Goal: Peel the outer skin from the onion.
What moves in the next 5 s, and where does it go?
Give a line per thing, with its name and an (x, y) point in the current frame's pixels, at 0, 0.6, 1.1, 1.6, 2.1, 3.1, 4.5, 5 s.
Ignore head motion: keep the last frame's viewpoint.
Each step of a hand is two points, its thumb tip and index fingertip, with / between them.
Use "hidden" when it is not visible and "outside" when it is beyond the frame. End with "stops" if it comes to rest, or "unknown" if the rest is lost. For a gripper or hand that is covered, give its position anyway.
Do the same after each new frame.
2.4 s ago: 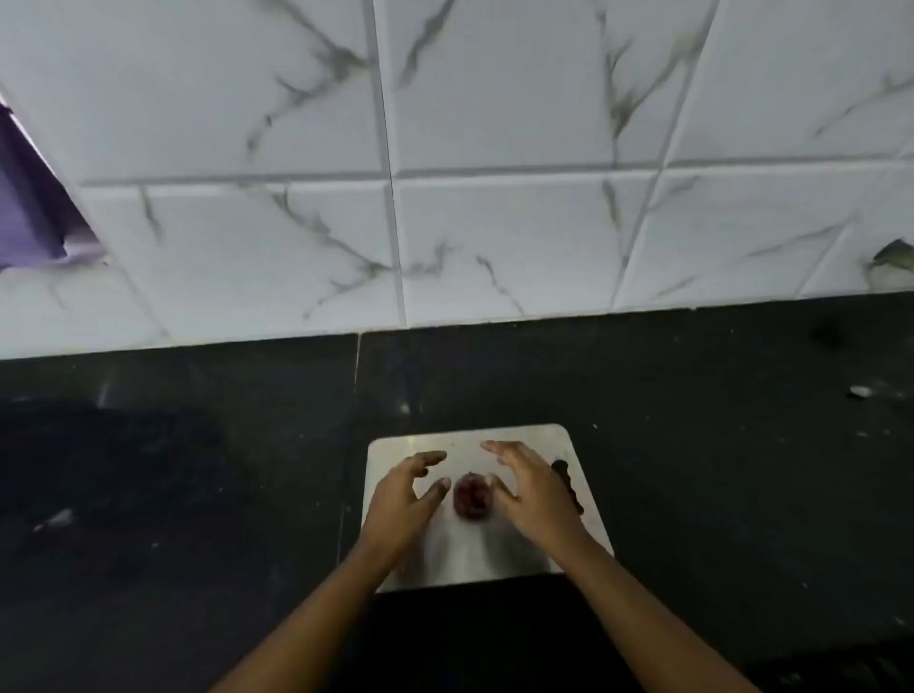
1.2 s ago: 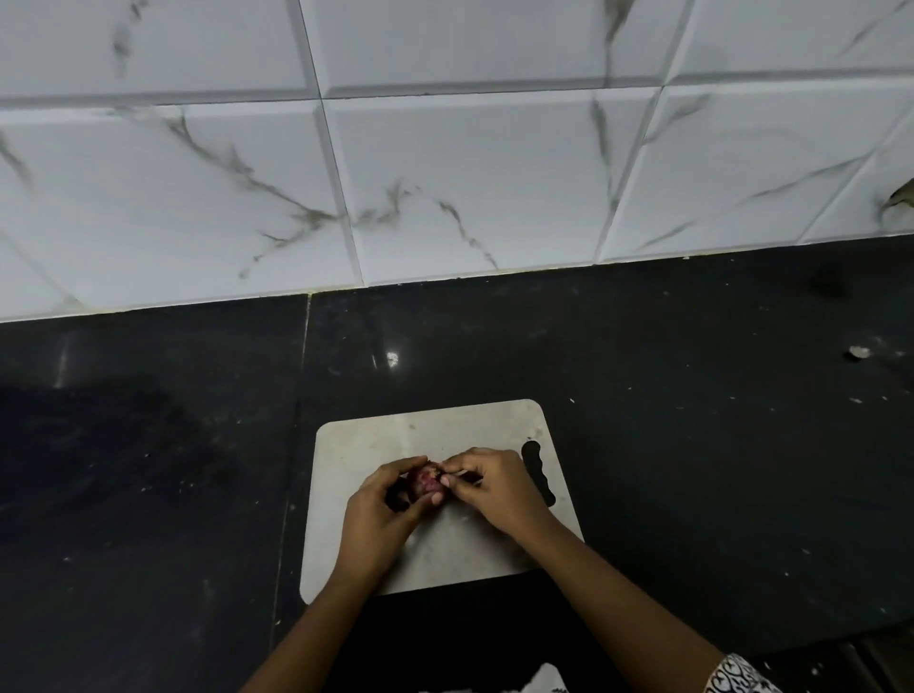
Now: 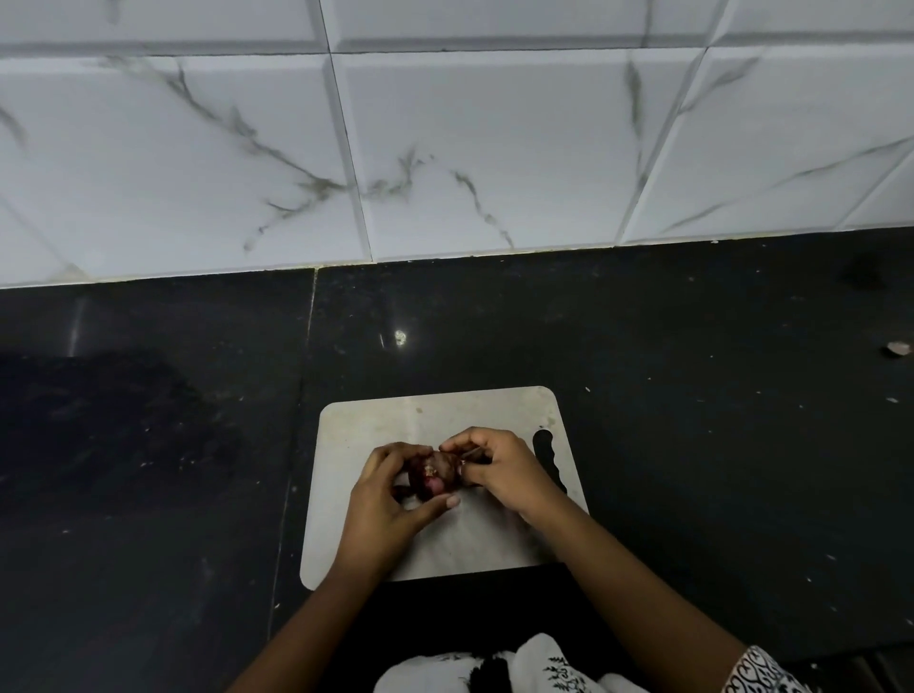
small red onion: (436, 473) (423, 481) (433, 488) (427, 497) (429, 499) (419, 491) (425, 463) (426, 452)
left hand: (456, 500)/(432, 452) (433, 512)/(423, 460) (443, 522)/(413, 431) (437, 523)/(418, 476) (438, 523)/(420, 476) (436, 516)/(413, 466) (411, 478)/(449, 450) (411, 459)/(437, 437)
right hand: (461, 470)/(440, 449) (468, 458)/(455, 437) (438, 500)/(429, 454) (443, 494)/(439, 472) (446, 471)/(438, 463) (455, 434)/(444, 428) (476, 436)/(462, 427) (457, 440)/(452, 425)

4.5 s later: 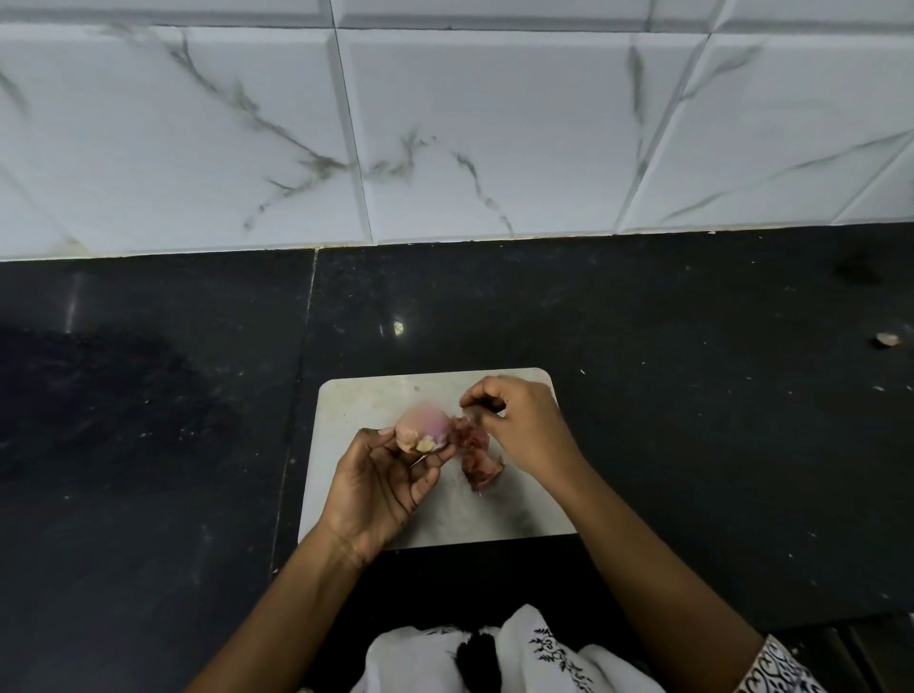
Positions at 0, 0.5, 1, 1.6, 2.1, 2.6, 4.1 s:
left hand: (409, 444)/(446, 422) (409, 425)/(434, 410) (414, 426)/(435, 400) (405, 421)/(422, 416) (415, 421)/(432, 414) (415, 423)/(431, 410) (386, 426)/(411, 409)
right hand: (472, 410)/(459, 401) (453, 412)/(449, 397) (437, 416)/(440, 405) (473, 438)/(450, 424) (440, 423)/(438, 404) (441, 427)/(447, 423) (425, 405)/(422, 403)

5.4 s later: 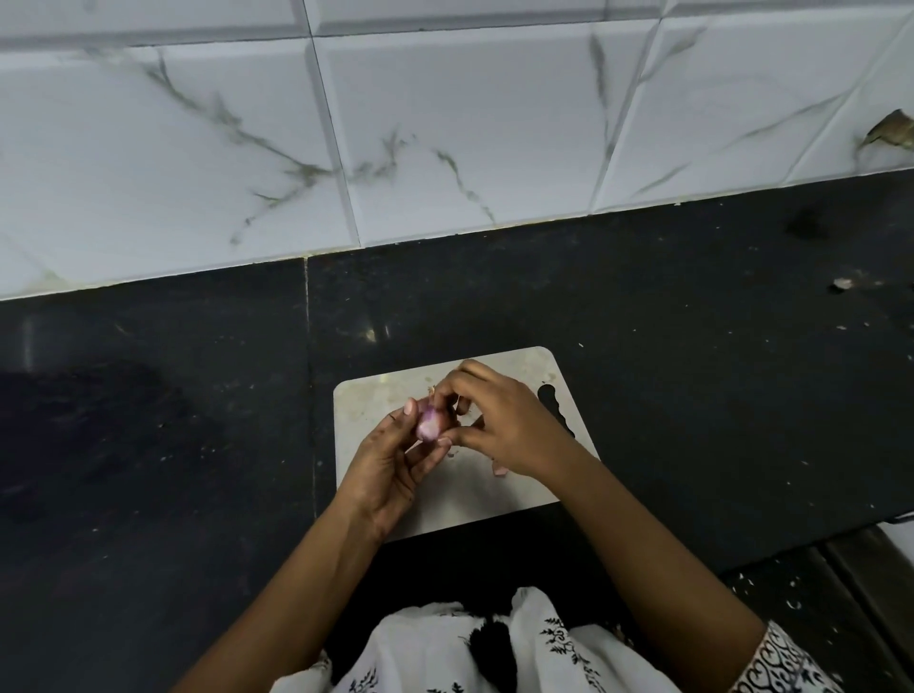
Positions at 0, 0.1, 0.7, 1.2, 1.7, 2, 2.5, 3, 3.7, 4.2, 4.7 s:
small red onion: (433, 421) (434, 421) (437, 414) (434, 412) (419, 405) (428, 405) (431, 396) (431, 393) stops
left hand: (414, 403)/(440, 400) (415, 405)/(439, 398) (416, 397)/(439, 395) (416, 391)/(441, 403) (399, 388)/(436, 402) (407, 387)/(439, 398) (429, 406)/(433, 386) (438, 399)/(428, 379) (420, 386)/(443, 389) (420, 384)/(440, 384) (417, 382)/(436, 387)
right hand: (436, 436)/(435, 405) (439, 436)/(441, 408) (451, 415)/(446, 398) (456, 421)/(458, 414) (492, 418)/(472, 406) (439, 422)/(432, 381) (439, 390)/(442, 361) (444, 389)/(451, 381) (457, 403)/(455, 389) (455, 390)/(450, 379) (458, 400)/(457, 393)

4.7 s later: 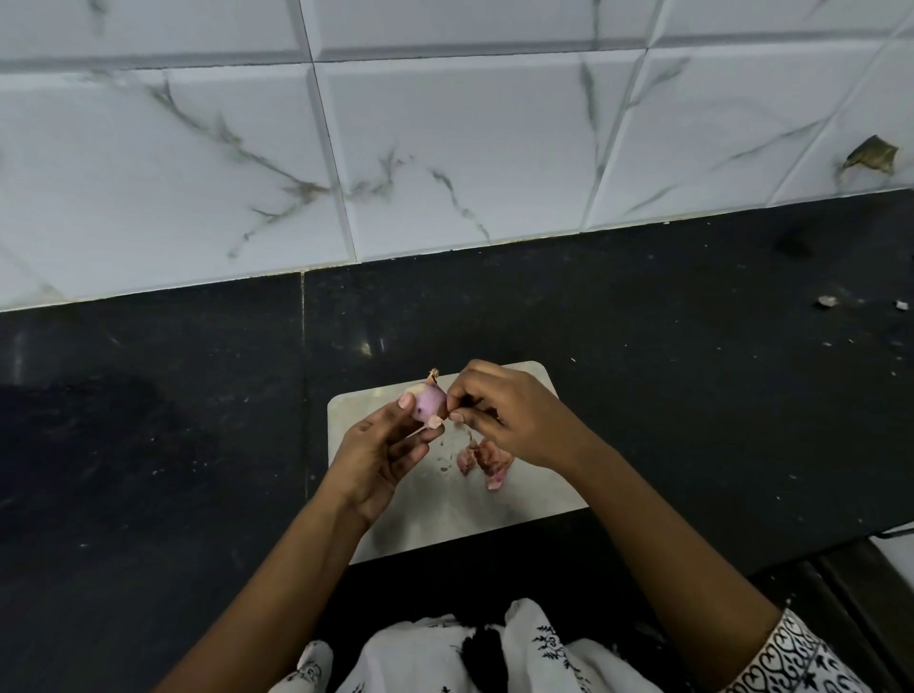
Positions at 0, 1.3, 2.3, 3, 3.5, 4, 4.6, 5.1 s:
small red onion: (428, 403) (422, 412) (416, 410) (427, 415) (429, 417) (431, 425) (423, 423) (421, 424)
left hand: (411, 396)/(430, 401) (406, 402)/(436, 410) (396, 398)/(430, 410) (411, 403)/(435, 409) (413, 404)/(438, 412) (419, 398)/(447, 427) (415, 393)/(438, 425) (415, 395)/(436, 428)
right hand: (451, 414)/(450, 407) (441, 421)/(442, 416) (474, 418)/(452, 401) (437, 403)/(437, 382) (441, 405)/(447, 402) (445, 431)/(430, 398) (436, 432)/(434, 410) (436, 434)/(440, 418)

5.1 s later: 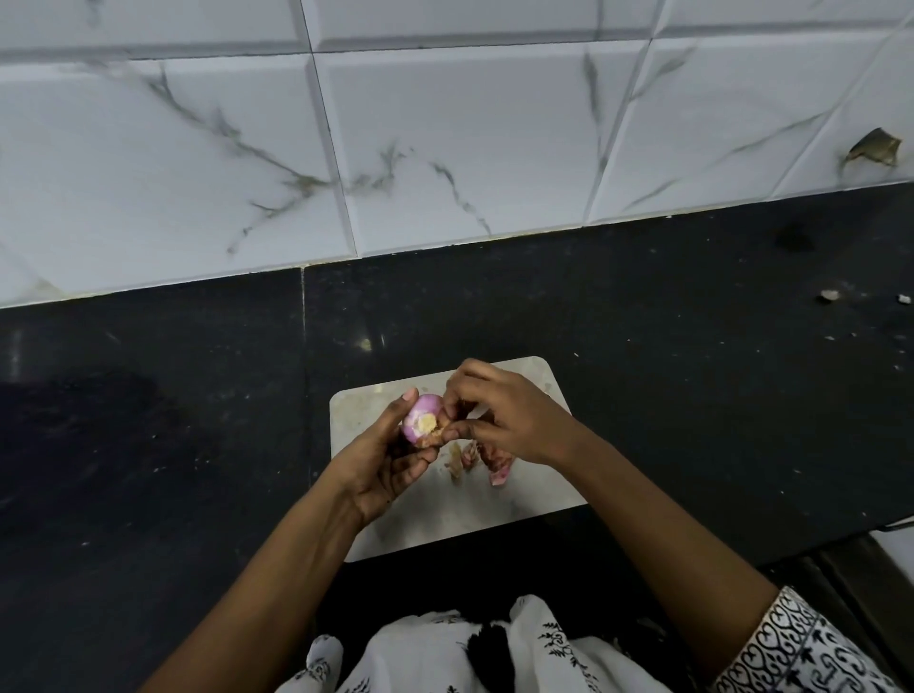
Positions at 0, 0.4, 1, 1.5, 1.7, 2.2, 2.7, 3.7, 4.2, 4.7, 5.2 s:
small red onion: (426, 420) (425, 418) (438, 417) (441, 422) (430, 422) (432, 419) (431, 416) (443, 411) (435, 419) (411, 412) (407, 409)
left hand: (419, 391)/(440, 424) (422, 386)/(440, 424) (427, 399)/(446, 410) (426, 411)/(448, 417) (419, 408)/(436, 413) (418, 405)/(434, 408) (421, 399)/(434, 406) (428, 405)/(444, 403) (427, 425)/(437, 401) (404, 421)/(413, 395) (385, 405)/(409, 410)
right hand: (441, 431)/(445, 414) (442, 427)/(434, 405) (452, 408)/(453, 392) (480, 399)/(469, 390) (473, 411)/(464, 398) (454, 418)/(447, 392) (447, 402)/(444, 390) (475, 377)/(471, 377) (491, 389)/(493, 394) (499, 386)/(505, 393) (478, 410)/(474, 406)

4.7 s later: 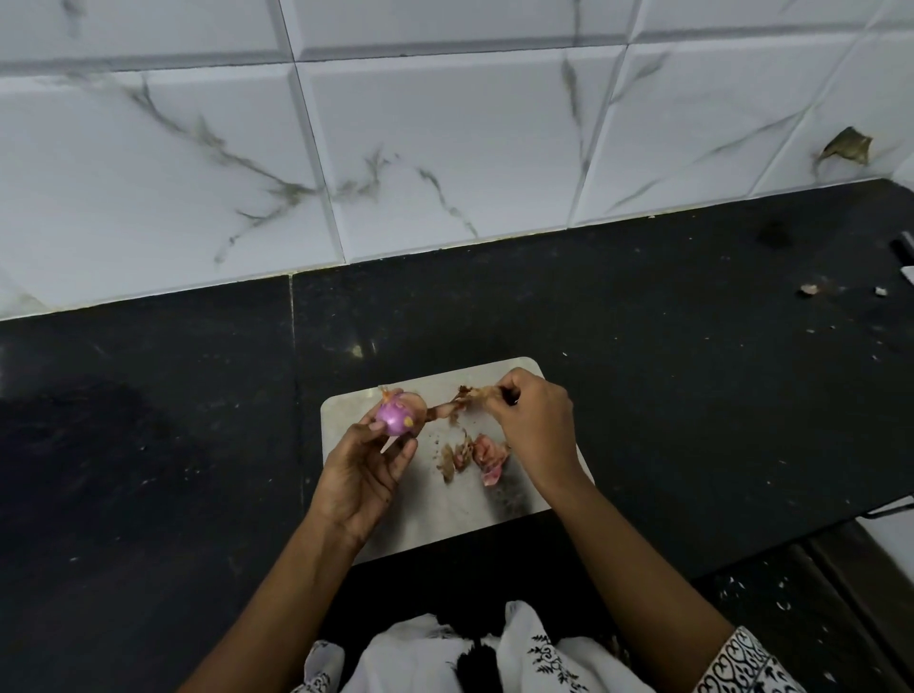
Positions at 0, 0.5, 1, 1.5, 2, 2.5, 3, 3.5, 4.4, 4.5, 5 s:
small red onion: (401, 414) (398, 412) (407, 416) (404, 424) (409, 427) (412, 423) (417, 426) (415, 420) (402, 409) (403, 413) (413, 412)
left hand: (394, 423)/(403, 398) (375, 409)/(400, 413) (387, 412)/(416, 425) (386, 423)/(418, 420) (390, 423)/(417, 403) (394, 419)/(420, 409) (404, 421)/(427, 414) (398, 412)/(422, 406) (383, 400)/(412, 400) (384, 403)/(413, 403) (395, 397)/(418, 408)
right hand: (488, 387)/(494, 393) (468, 411)/(465, 407) (419, 436)/(431, 434) (449, 426)/(443, 411) (443, 421)/(426, 390) (420, 442)/(431, 428) (428, 447)/(431, 420) (425, 434)/(419, 406) (465, 425)/(442, 415) (463, 427)/(443, 414) (426, 429)/(413, 386)

